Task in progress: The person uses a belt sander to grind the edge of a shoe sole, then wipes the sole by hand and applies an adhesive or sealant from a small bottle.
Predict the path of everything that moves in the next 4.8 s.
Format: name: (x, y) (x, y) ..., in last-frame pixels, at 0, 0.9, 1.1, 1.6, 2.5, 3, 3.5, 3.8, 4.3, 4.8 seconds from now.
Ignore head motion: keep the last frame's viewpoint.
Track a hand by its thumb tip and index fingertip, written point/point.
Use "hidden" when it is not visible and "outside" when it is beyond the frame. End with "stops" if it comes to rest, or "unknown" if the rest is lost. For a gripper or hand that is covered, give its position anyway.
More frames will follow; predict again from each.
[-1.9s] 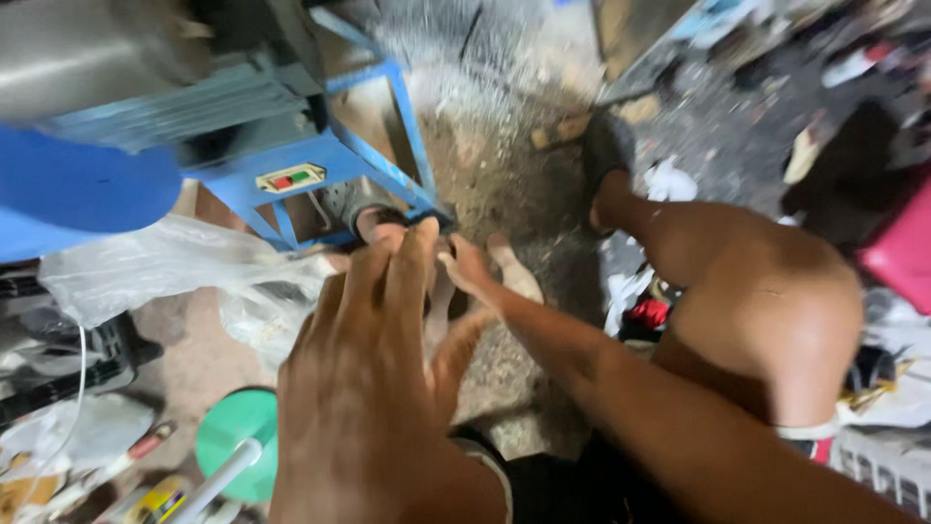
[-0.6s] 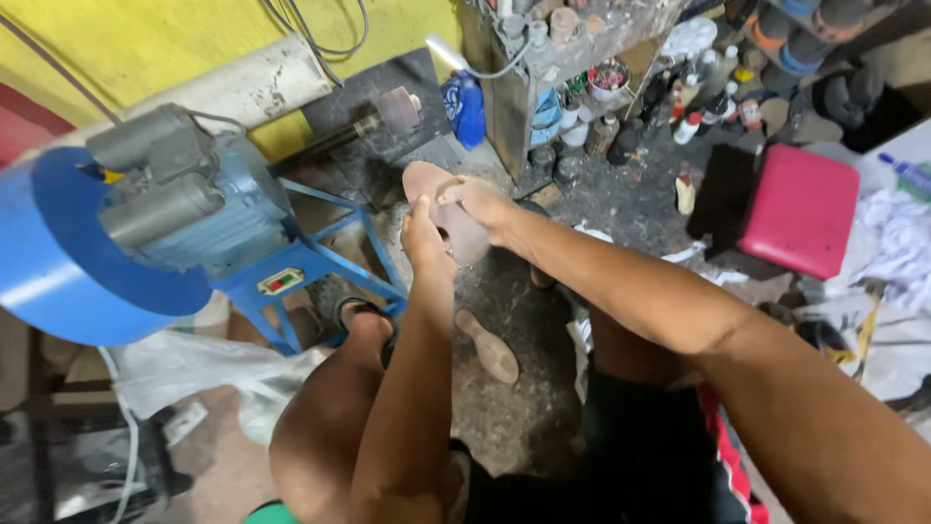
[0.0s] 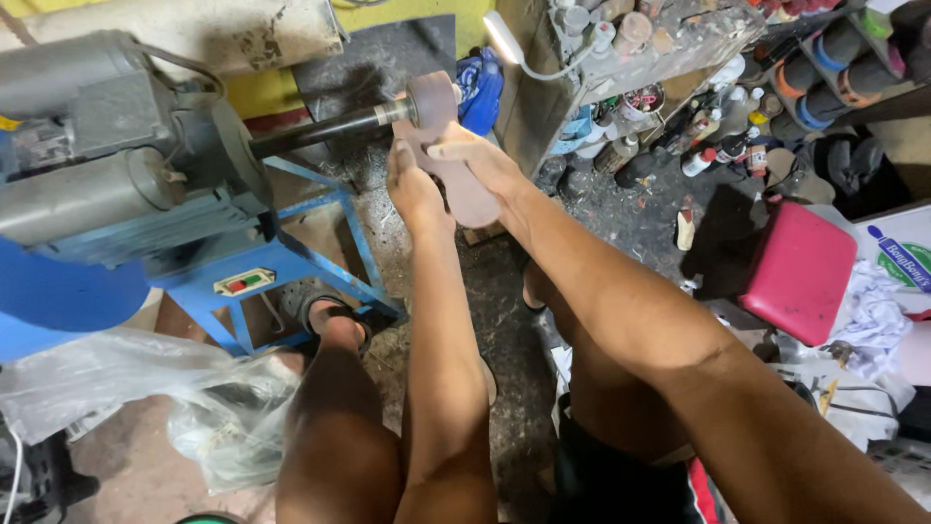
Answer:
beige shoe sole: (452, 172) (453, 186) (448, 173) (446, 150) (449, 165) (464, 178) (454, 173) (462, 177) (455, 160) (462, 171)
left hand: (400, 149)/(408, 136) (406, 159)/(428, 150) (386, 163)/(425, 135) (387, 149)/(423, 126) (399, 141)/(426, 125) (416, 154)/(444, 137) (394, 143)/(426, 135) (410, 153)/(432, 148) (397, 151)/(424, 132) (393, 150)/(434, 123)
right hand: (435, 156)/(419, 132) (447, 175)/(434, 171) (441, 166)/(430, 153) (442, 147)/(432, 138) (444, 148)/(431, 151) (465, 166)/(455, 172) (439, 152)/(417, 151) (455, 166)/(445, 168) (449, 146)/(433, 146) (459, 159)/(449, 155)

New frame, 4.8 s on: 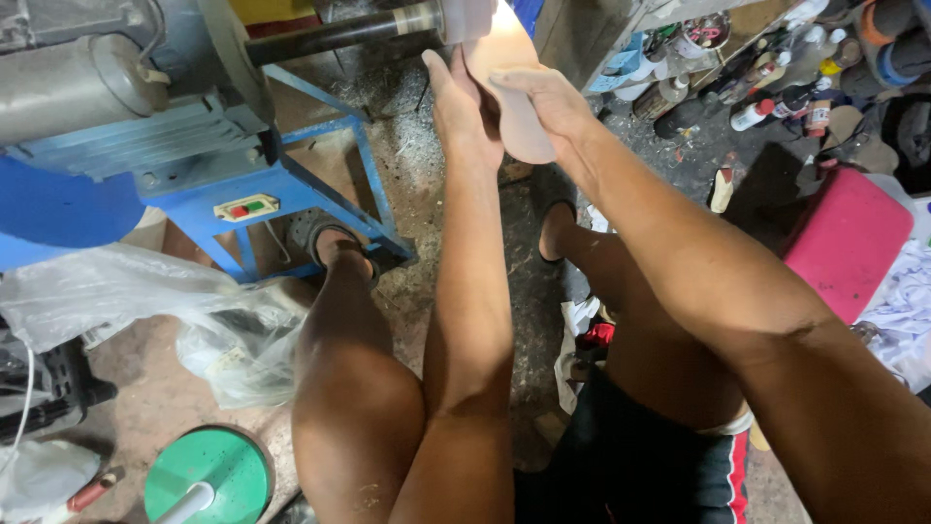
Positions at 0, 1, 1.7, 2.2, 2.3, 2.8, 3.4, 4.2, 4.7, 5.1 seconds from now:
beige shoe sole: (508, 80) (463, 95) (464, 109) (475, 100) (478, 99) (488, 109) (498, 98) (499, 77) (508, 57) (507, 72)
left hand: (422, 58)/(472, 30) (401, 49)/(438, 40) (417, 86)/(439, 75) (422, 65)/(431, 48) (427, 67)/(437, 50) (443, 71)/(459, 66) (447, 65)/(464, 50) (425, 83)/(472, 55) (426, 59)/(486, 24) (431, 54)/(478, 25)
right hand: (499, 75)/(486, 69) (451, 61)/(444, 43) (460, 85)/(450, 50) (460, 74)/(448, 38) (465, 79)/(451, 36) (483, 74)/(472, 44) (493, 65)/(472, 56) (496, 71)/(480, 68) (503, 47)/(504, 64) (501, 68)/(515, 89)

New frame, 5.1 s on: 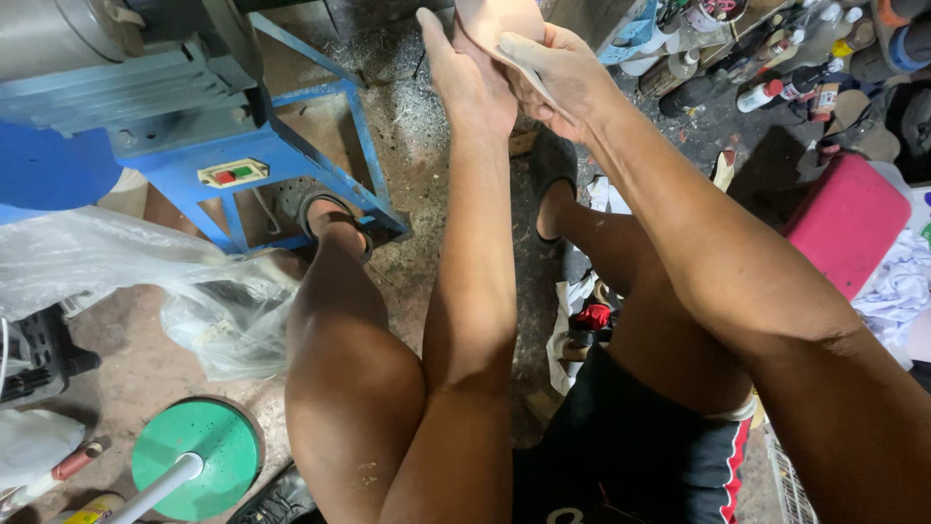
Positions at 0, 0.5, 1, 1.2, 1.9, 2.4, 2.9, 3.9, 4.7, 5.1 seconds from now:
beige shoe sole: (509, 41) (515, 65) (510, 74) (511, 66) (489, 74) (500, 79) (523, 112) (484, 40) (494, 5) (500, 20)
left hand: (426, 17)/outside (456, 46)/(481, 22) (463, 35)/(464, 13) (461, 27)/(465, 3) (437, 38)/(459, 18) (443, 42)/(471, 18) (461, 65)/(471, 48) (464, 67)/(460, 60) (416, 20)/outside (416, 26)/outside
right hand: (504, 36)/(518, 60) (517, 73)/(512, 72) (509, 75)/(497, 71) (507, 67)/(499, 66) (485, 78)/(473, 67) (496, 88)/(484, 74) (525, 132)/(506, 115) (503, 70)/(497, 82) (492, 18)/(488, 33) (502, 36)/(509, 49)

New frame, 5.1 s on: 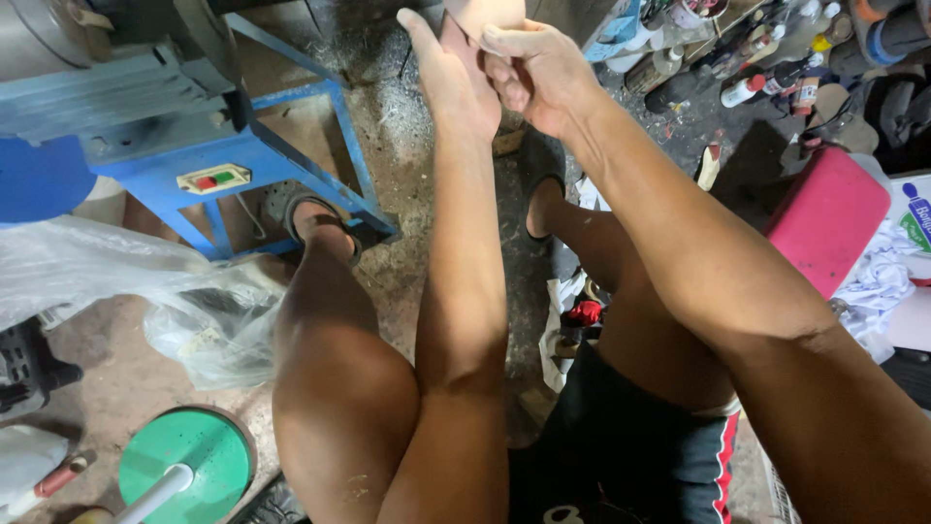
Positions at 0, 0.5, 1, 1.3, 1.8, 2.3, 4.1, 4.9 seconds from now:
beige shoe sole: (487, 15) (496, 32) (489, 23) (490, 21) (500, 35) (492, 56) (503, 87) (485, 64)
left hand: (401, 20)/outside (399, 25)/outside (403, 24)/(489, 7) (400, 6)/(481, 17) (400, 11)/outside (433, 24)/(471, 23) (437, 20)/(472, 33) (397, 17)/(455, 6)
right hand: (490, 31)/(497, 45) (498, 60)/(501, 71) (499, 35)/(481, 37) (500, 16)/(489, 23) (501, 41)/(499, 51) (502, 71)/(493, 86) (510, 94)/(501, 86) (491, 63)/(484, 48)

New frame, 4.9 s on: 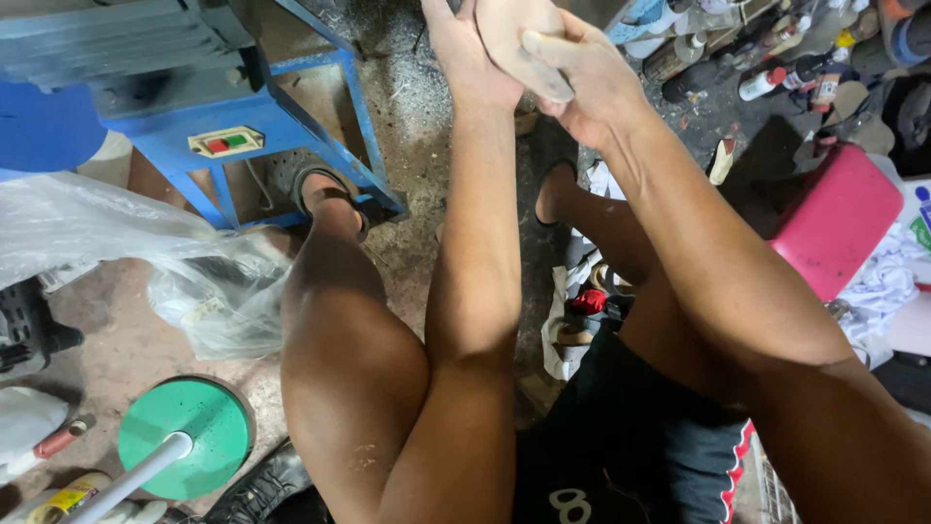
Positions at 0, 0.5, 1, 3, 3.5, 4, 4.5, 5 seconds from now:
beige shoe sole: (519, 38) (529, 59) (531, 76) (494, 12) (501, 30) (503, 55) (508, 77) (516, 59)
left hand: outside outside (482, 14)/outside outside unknown
right hand: (530, 35)/(523, 19) (538, 70)/(532, 49) (543, 101)/(530, 72) (514, 10)/(510, 16) (516, 46)/(508, 35) (522, 88)/(514, 76) (540, 126)/(537, 124) (540, 103)/(533, 96)

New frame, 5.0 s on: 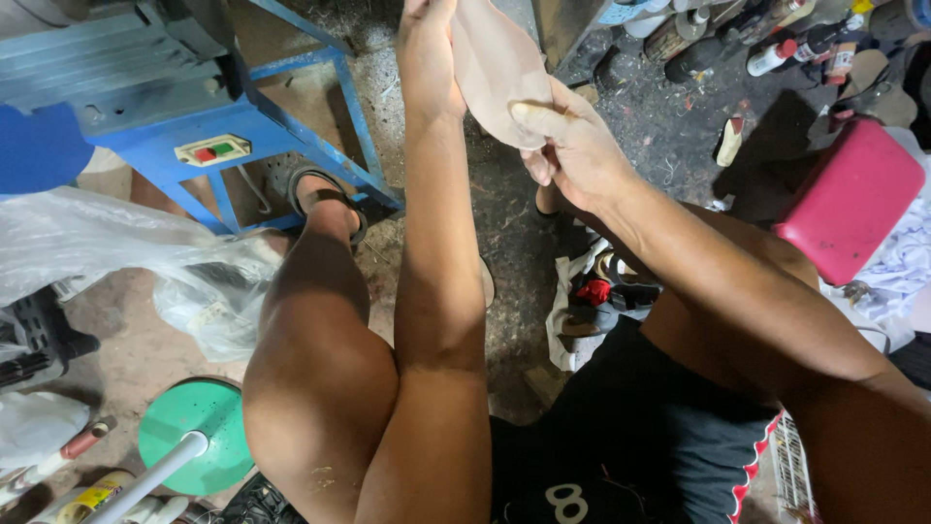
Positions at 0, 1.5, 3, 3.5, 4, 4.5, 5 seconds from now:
beige shoe sole: (495, 67) (515, 78) (497, 35) (514, 48) (510, 24) (507, 54) (497, 40)
left hand: outside (486, 100)/(489, 92) outside (444, 0)/outside outside/(479, 14) outside/(472, 5) outside
right hand: (518, 110)/(512, 103) (558, 6)/(545, 12) (487, 31)/(499, 44) (504, 12)/(507, 29) outside/(503, 16) (490, 30)/(489, 41) outside

